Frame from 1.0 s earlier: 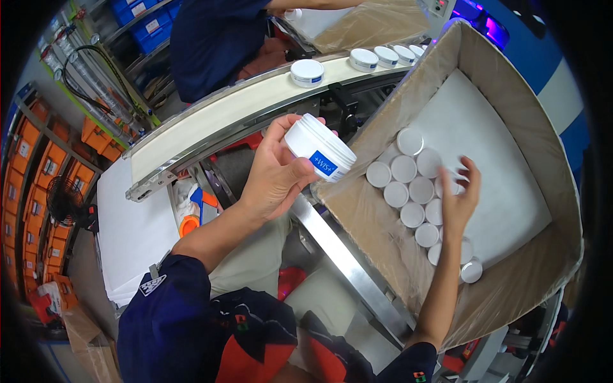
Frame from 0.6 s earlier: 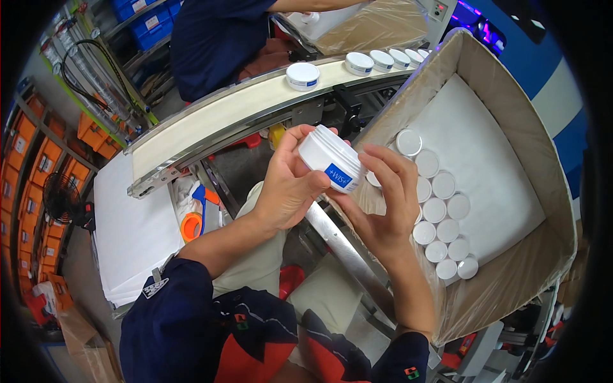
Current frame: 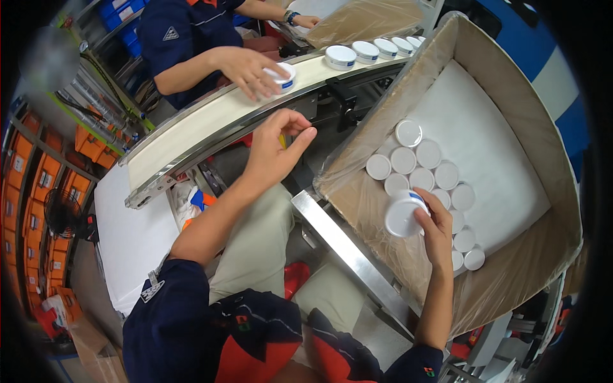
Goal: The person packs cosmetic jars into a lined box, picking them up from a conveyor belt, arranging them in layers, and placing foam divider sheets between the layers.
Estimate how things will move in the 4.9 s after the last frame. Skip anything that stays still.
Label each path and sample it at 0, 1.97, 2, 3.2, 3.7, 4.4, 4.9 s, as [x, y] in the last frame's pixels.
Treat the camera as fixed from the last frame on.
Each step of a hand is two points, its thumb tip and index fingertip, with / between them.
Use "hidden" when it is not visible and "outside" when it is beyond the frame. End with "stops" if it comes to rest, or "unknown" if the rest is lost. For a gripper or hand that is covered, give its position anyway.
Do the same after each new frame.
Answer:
white jar with blue label: [406, 214] [476, 217] stops
white jar with blue label: [365, 52] [348, 229] [350, 230] [371, 224] [369, 224] [491, 203] [485, 234]
white jar with blue label: [340, 56] [328, 257] [330, 258] [355, 262] [359, 276] [378, 252] [429, 238]
left hand: [311, 130]/[307, 127] [354, 247]/[336, 185] [356, 248]/[336, 186] [365, 239]/[352, 195] [332, 206]/[370, 210] [350, 197]/[376, 212] [383, 197]/[389, 187]
right hand: [416, 211]/[414, 191] [372, 230]/[359, 209] [372, 231]/[359, 210] [387, 229]/[374, 205] [386, 244]/[375, 207] [497, 199]/[504, 190] [492, 236]/[495, 234]

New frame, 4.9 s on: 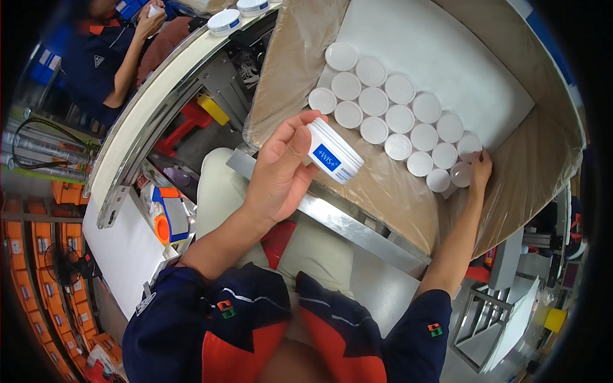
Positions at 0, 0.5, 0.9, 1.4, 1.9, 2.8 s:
white jar with blue label: [332, 151] [265, 159] [460, 111] [489, 132] stops
left hand: [295, 125]/[315, 114] [277, 129]/[299, 118] [321, 162]/[317, 131] [322, 170]/[321, 148] [316, 157]/[315, 137] [267, 8]/outside
right hand: [478, 148]/[481, 146] [310, 214]/[328, 123] [465, 113]/[477, 105] [485, 134]/[496, 127] [342, 159]/[342, 143] [304, 176]/[303, 166]

